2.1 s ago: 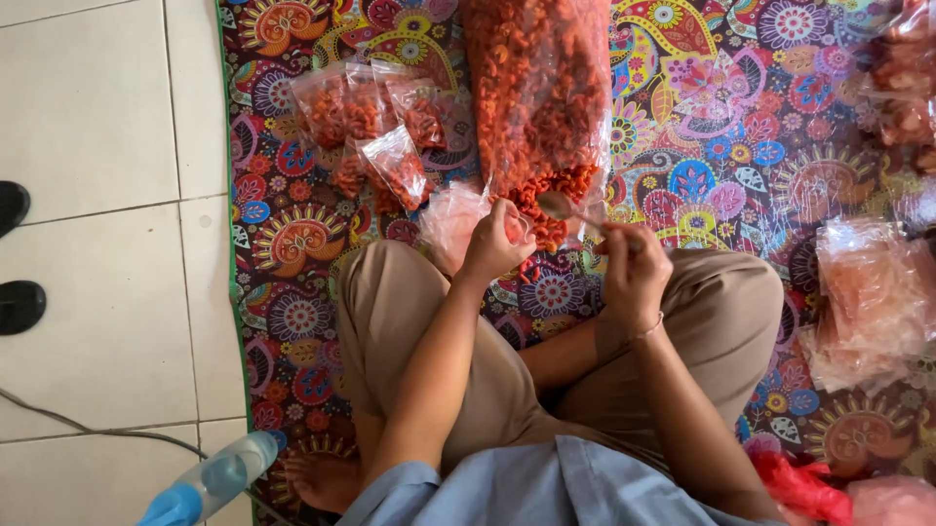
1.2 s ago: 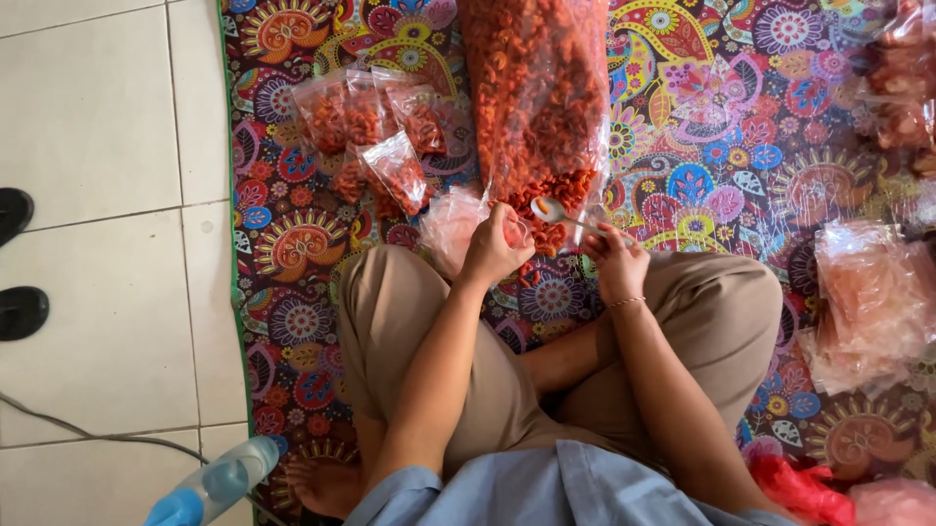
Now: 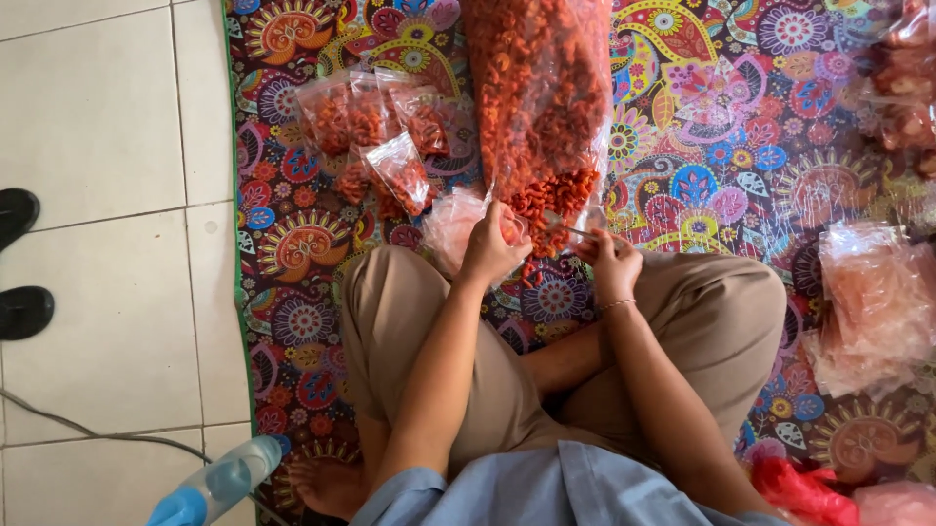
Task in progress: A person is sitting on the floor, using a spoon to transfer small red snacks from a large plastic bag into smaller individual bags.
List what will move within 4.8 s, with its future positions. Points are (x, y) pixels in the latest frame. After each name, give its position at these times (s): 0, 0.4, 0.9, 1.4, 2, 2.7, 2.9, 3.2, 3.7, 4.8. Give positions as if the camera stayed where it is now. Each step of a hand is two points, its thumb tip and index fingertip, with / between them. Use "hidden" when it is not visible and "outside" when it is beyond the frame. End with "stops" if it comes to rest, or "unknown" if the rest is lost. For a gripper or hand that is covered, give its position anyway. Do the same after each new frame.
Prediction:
metal spoon: (576, 231) (584, 221) (572, 235) (593, 211) (577, 227) (588, 220) (586, 222) (568, 232) (587, 223) (553, 276)
small clear zip bag of red snacks: (512, 232) (514, 233) (518, 234) (521, 232) (520, 233) (519, 235) (521, 233) (522, 234) (519, 233) (542, 236)
left hand: (532, 243)/(512, 218) (532, 246)/(513, 221) (538, 247)/(518, 224) (542, 246)/(520, 220) (540, 248)/(519, 222) (538, 248)/(520, 222) (539, 248)/(519, 222) (539, 247)/(520, 219) (539, 244)/(519, 220) (562, 253)/(556, 220)
right hand: (604, 231)/(597, 231) (629, 228)/(620, 227) (606, 233)/(598, 232) (624, 222)/(614, 221) (602, 226)/(600, 228) (632, 225)/(622, 223) (635, 224)/(624, 222) (602, 233)/(594, 232) (633, 228)/(623, 227) (572, 225)/(570, 222)

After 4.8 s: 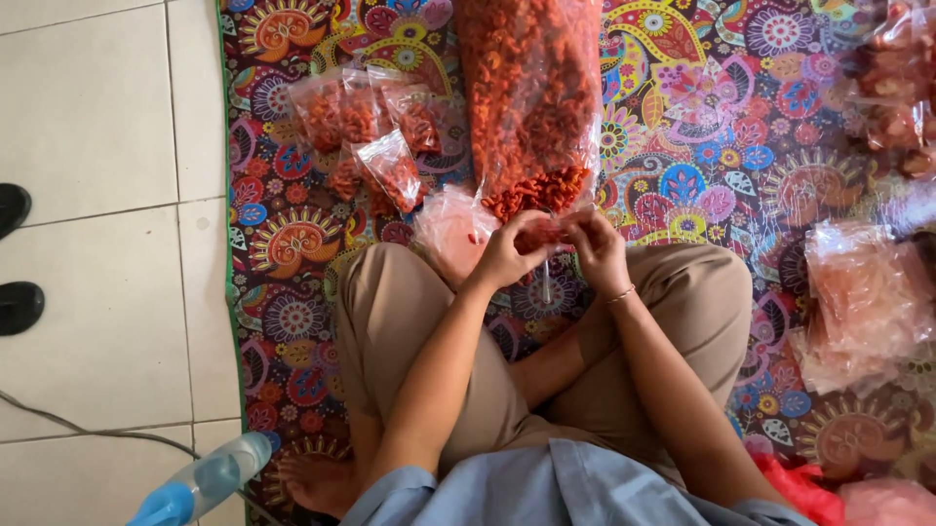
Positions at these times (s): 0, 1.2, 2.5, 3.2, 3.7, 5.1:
small clear zip bag of red snacks: (540, 235) (547, 241) (549, 257) (550, 254) (552, 258) (541, 259)
left hand: (559, 252)/(553, 220) (544, 226)/(554, 220) (558, 255)/(560, 238) (547, 239)/(551, 233) (552, 242)/(557, 235) (537, 234)/(538, 238)
right hand: (569, 225)/(568, 221) (562, 236)/(565, 231) (557, 253)/(562, 245) (564, 242)/(565, 239) (562, 242)/(562, 239) (569, 248)/(571, 247)

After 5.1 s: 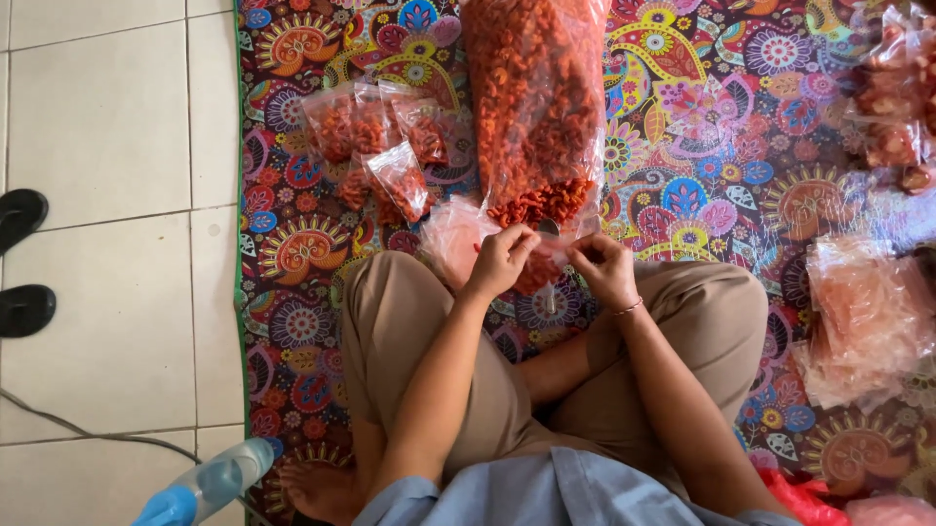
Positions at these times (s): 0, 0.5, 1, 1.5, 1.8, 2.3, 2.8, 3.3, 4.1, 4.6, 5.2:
metal spoon: (550, 283) (550, 283) (550, 283) (550, 283) (550, 283) (550, 283) (550, 283) (550, 283) (550, 283) (548, 255) (570, 229)
small clear zip bag of red snacks: (541, 263) (453, 214) (354, 117) (366, 125) stops
small clear zip bag: hidden hidden hidden (467, 242) (488, 261) (512, 279) (525, 294) (528, 286) (527, 305) (485, 252) (499, 253)
left hand: (537, 239)/(539, 244) (455, 190)/(440, 196) (391, 136)/(342, 117) (458, 208)/(444, 230) (483, 246)/(480, 250) (521, 260)/(506, 264) (527, 276)/(528, 241) (539, 270)/(526, 264) (558, 334)/(556, 273) (508, 245)/(487, 222) (517, 255)/(498, 231)
right hand: (569, 253)/(571, 252) (557, 310)/(563, 311) (508, 266)/(498, 256) (483, 258)/(485, 256) (522, 308)/(518, 303) (541, 245)/(540, 242) (542, 251)/(541, 246) (540, 245)/(544, 245) (561, 293)/(530, 302) (542, 271)/(559, 274) (580, 242)/(583, 238)

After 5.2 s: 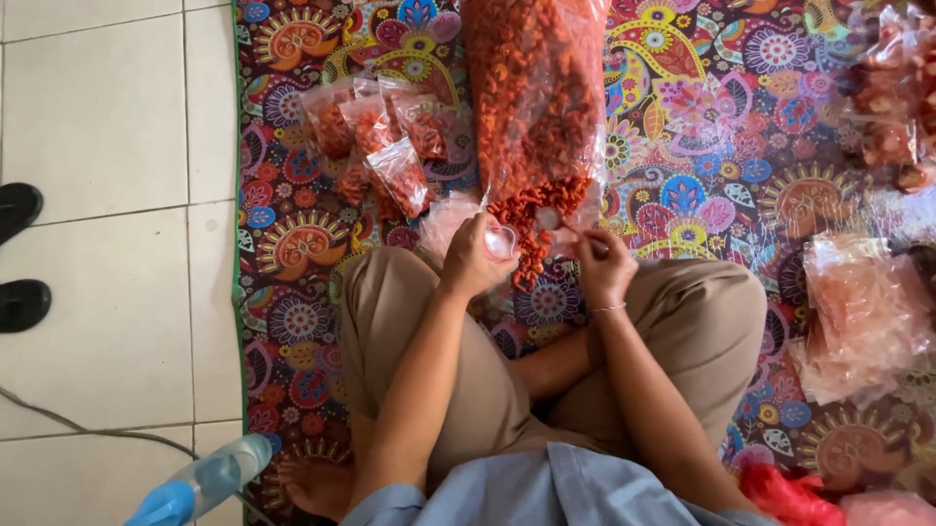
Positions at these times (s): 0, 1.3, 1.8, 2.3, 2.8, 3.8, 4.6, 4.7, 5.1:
metal spoon: (572, 229) (554, 238) (573, 234) (559, 240) (565, 233) (566, 245) (553, 238) (540, 239) (584, 254)
right hand: (581, 240)/(585, 237) (588, 234)/(586, 231) (593, 239)/(588, 235) (577, 243)/(575, 240) (600, 237)/(598, 234) (584, 245)/(584, 241) (584, 237)/(585, 233) (565, 243)/(562, 237) (602, 250)/(603, 250)

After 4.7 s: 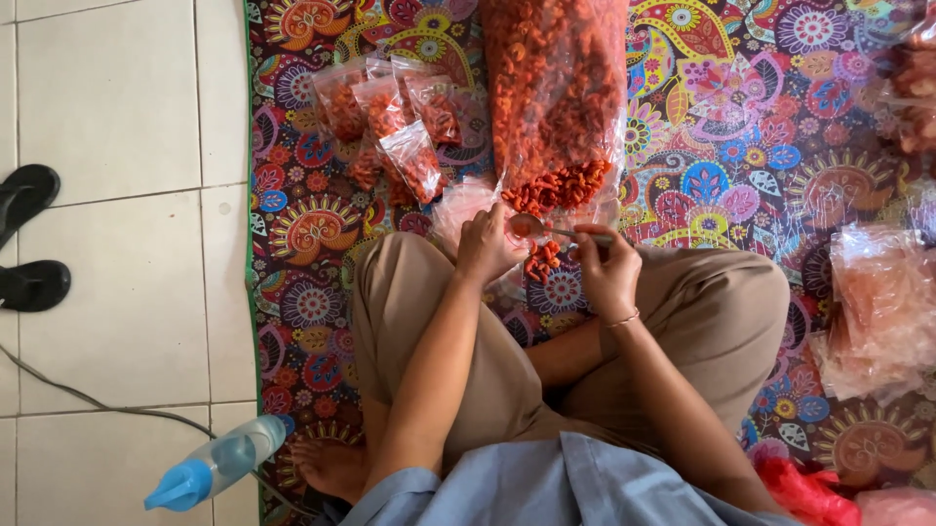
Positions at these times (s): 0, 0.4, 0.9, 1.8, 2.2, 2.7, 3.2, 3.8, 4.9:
metal spoon: (557, 231) (602, 247) (585, 246) (595, 216) (582, 235) (580, 227) (559, 216) (569, 239) (561, 227)
right hand: (580, 236)/(577, 229) (617, 244)/(619, 244) (615, 239)/(614, 240) (620, 221)/(617, 216) (597, 234)/(596, 233) (612, 226)/(610, 226) (581, 223)/(574, 218) (595, 242)/(593, 239) (580, 236)/(582, 229)

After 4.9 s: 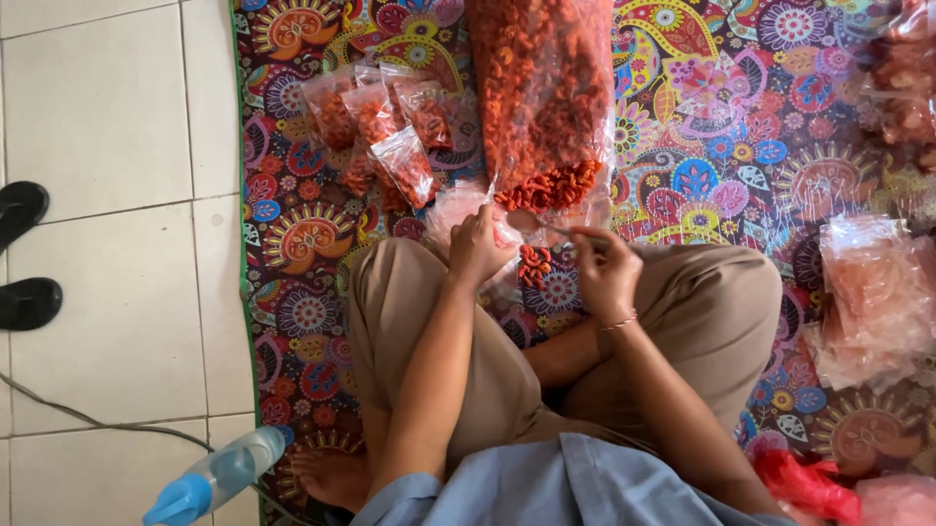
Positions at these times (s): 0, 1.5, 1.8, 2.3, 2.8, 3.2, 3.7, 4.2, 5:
metal spoon: (553, 228) (546, 224) (580, 226) (563, 232) (570, 222) (583, 215) (564, 222) (557, 225) (572, 218)
right hand: (573, 237)/(574, 229) (567, 229)/(566, 224) (603, 229)/(600, 229) (589, 233)/(586, 233) (598, 221)/(595, 221) (600, 218)/(597, 215) (594, 221)/(592, 221) (582, 229)/(579, 225) (584, 223)/(587, 222)

